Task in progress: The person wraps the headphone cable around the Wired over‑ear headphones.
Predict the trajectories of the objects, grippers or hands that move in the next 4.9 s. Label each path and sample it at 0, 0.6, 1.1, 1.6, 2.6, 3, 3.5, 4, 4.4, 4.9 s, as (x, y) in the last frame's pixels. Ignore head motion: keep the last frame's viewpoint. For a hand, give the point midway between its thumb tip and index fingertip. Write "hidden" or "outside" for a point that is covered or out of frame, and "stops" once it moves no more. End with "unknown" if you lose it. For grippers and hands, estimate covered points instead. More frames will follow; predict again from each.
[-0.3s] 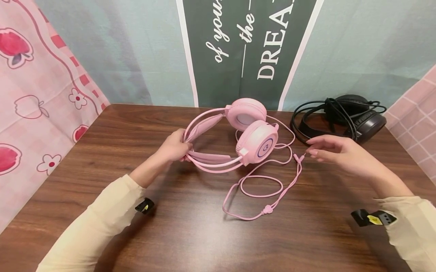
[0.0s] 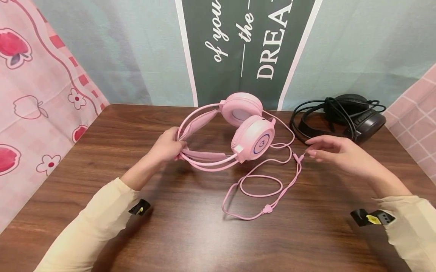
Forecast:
pink wired over-ear headphones: (234, 134) (232, 134) (221, 131) (215, 127) (202, 125) (202, 127) (203, 134) (210, 138) (226, 143) (219, 141)
left hand: (188, 140) (186, 141) (173, 140) (167, 138) (153, 138) (153, 140) (154, 140) (161, 140) (177, 138) (171, 133)
right hand: (316, 150) (311, 150) (303, 152) (280, 179) (290, 158) (280, 182) (293, 165) (297, 150) (288, 133) (276, 127)

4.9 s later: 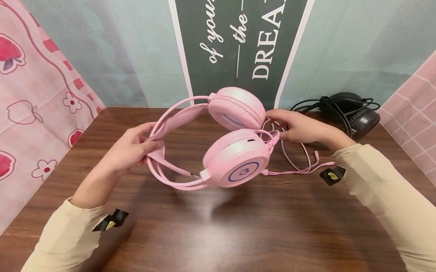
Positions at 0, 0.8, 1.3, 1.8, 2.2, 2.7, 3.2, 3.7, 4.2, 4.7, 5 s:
pink wired over-ear headphones: (215, 142) (202, 151) (188, 138) (172, 117) (165, 111) (160, 107) (182, 102) (203, 104) (214, 110) (219, 116) (220, 118)
left hand: (166, 135) (156, 135) (144, 134) (134, 137) (127, 138) (125, 139) (146, 132) (164, 127) (171, 125) (175, 123) (175, 121)
right hand: (271, 127) (253, 130) (266, 128) (292, 105) (303, 111) (303, 115) (275, 132) (260, 144) (251, 145) (248, 134) (250, 129)

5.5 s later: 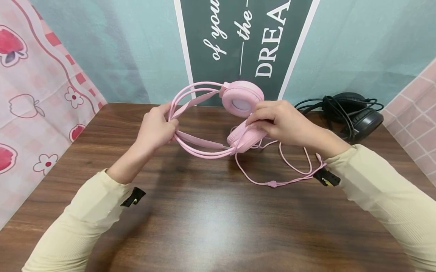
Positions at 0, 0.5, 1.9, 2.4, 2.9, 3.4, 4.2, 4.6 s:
pink wired over-ear headphones: (225, 119) (223, 122) (219, 140) (219, 142) (224, 145) (234, 155) (235, 151) (230, 145)
left hand: (178, 119) (177, 116) (173, 121) (173, 122) (179, 125) (192, 131) (191, 127) (185, 125)
right hand: (256, 125) (262, 119) (283, 96) (286, 93) (279, 88) (268, 89) (271, 93) (275, 95)

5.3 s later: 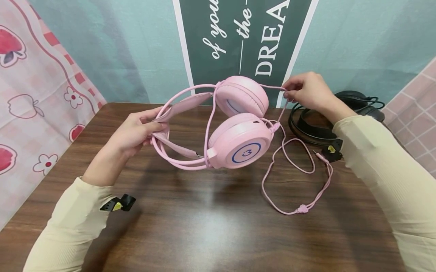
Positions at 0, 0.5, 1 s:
pink wired over-ear headphones: (219, 126) (215, 122) (213, 117)

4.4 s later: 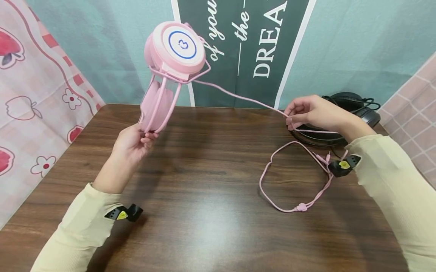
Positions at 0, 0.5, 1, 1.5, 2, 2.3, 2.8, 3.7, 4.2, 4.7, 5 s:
pink wired over-ear headphones: (170, 71) (172, 77) (181, 84) (184, 90) (189, 94) (192, 101) (197, 106) (205, 112) (207, 112) stops
left hand: (151, 125) (149, 122) (155, 123) (157, 125) (161, 125) (161, 126) (161, 124) (164, 124) (167, 125) stops
right hand: (292, 119) (290, 127) (283, 144) (274, 144) (270, 141) (268, 136) (269, 122) (272, 101) (271, 92) (274, 88) (273, 91)

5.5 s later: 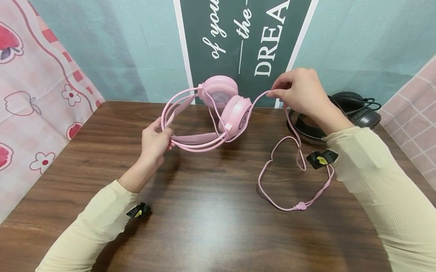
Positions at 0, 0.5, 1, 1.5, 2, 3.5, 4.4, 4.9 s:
pink wired over-ear headphones: (211, 114) (212, 115) (219, 119) (224, 121) (227, 125) (235, 132) (238, 133) (238, 137)
left hand: (171, 124) (172, 125) (176, 124) (181, 124) (184, 124) (190, 130) stops
right hand: (275, 92) (274, 90) (269, 91) (264, 90) (259, 92) (267, 96) stops

